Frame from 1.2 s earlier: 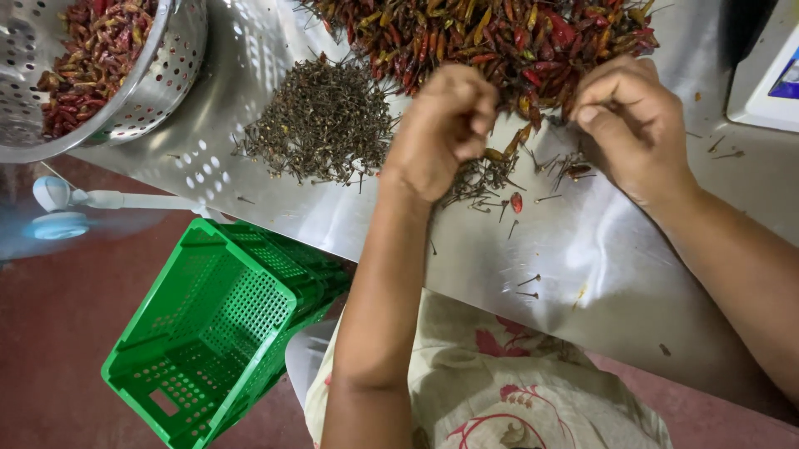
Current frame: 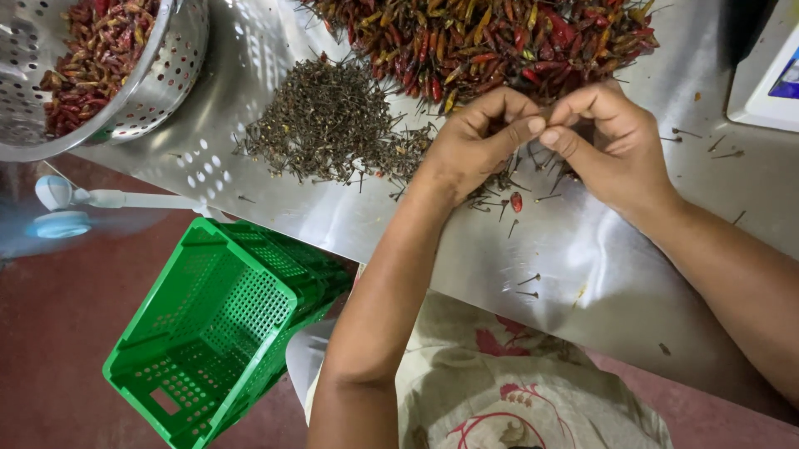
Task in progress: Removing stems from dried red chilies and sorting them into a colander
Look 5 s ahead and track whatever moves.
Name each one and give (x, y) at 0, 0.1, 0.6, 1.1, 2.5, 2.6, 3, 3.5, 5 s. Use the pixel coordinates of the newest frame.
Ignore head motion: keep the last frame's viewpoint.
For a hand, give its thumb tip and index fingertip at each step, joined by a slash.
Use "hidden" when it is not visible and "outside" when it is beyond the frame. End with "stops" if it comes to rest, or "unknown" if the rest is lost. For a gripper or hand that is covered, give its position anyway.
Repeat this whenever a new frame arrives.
small handful of dried chilies: hidden hidden hidden hidden hidden hidden hidden (537, 63) (546, 84)
left hand: (540, 127)/(538, 125) (539, 133)/(536, 132) (551, 144)/(543, 144) (525, 132)/(525, 128) (467, 127)/(471, 110) (479, 135)/(473, 106) (456, 125)/(468, 106) (492, 9)/(556, 13) (488, 24)/(572, 34)
right hand: (543, 130)/(552, 125) (555, 123)/(552, 111) (557, 120)/(561, 124) (579, 104)/(580, 105) (569, 92)/(565, 111) (569, 93)/(563, 110) (565, 96)/(560, 108) (625, 59)/(613, 56) (601, 65)/(598, 57)

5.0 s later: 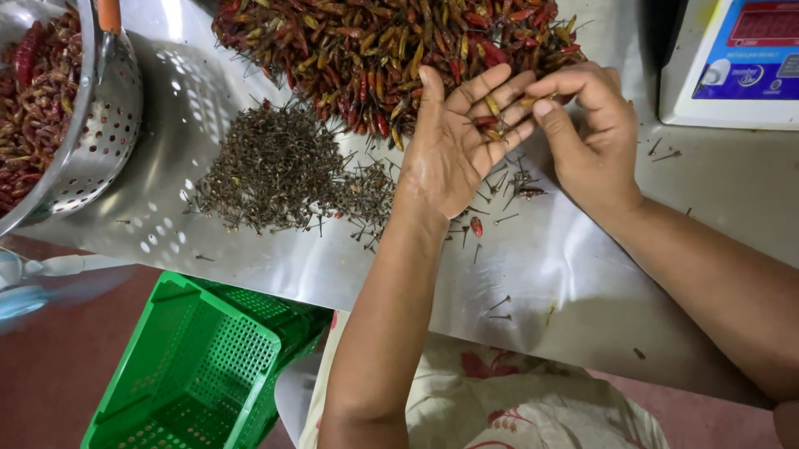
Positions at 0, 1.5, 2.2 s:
left hand: (426, 72)/(510, 70) (413, 69)/(505, 65) (443, 71)/(508, 72)
right hand: (541, 100)/(537, 93) (547, 104)/(549, 100) (516, 116)/(521, 106)

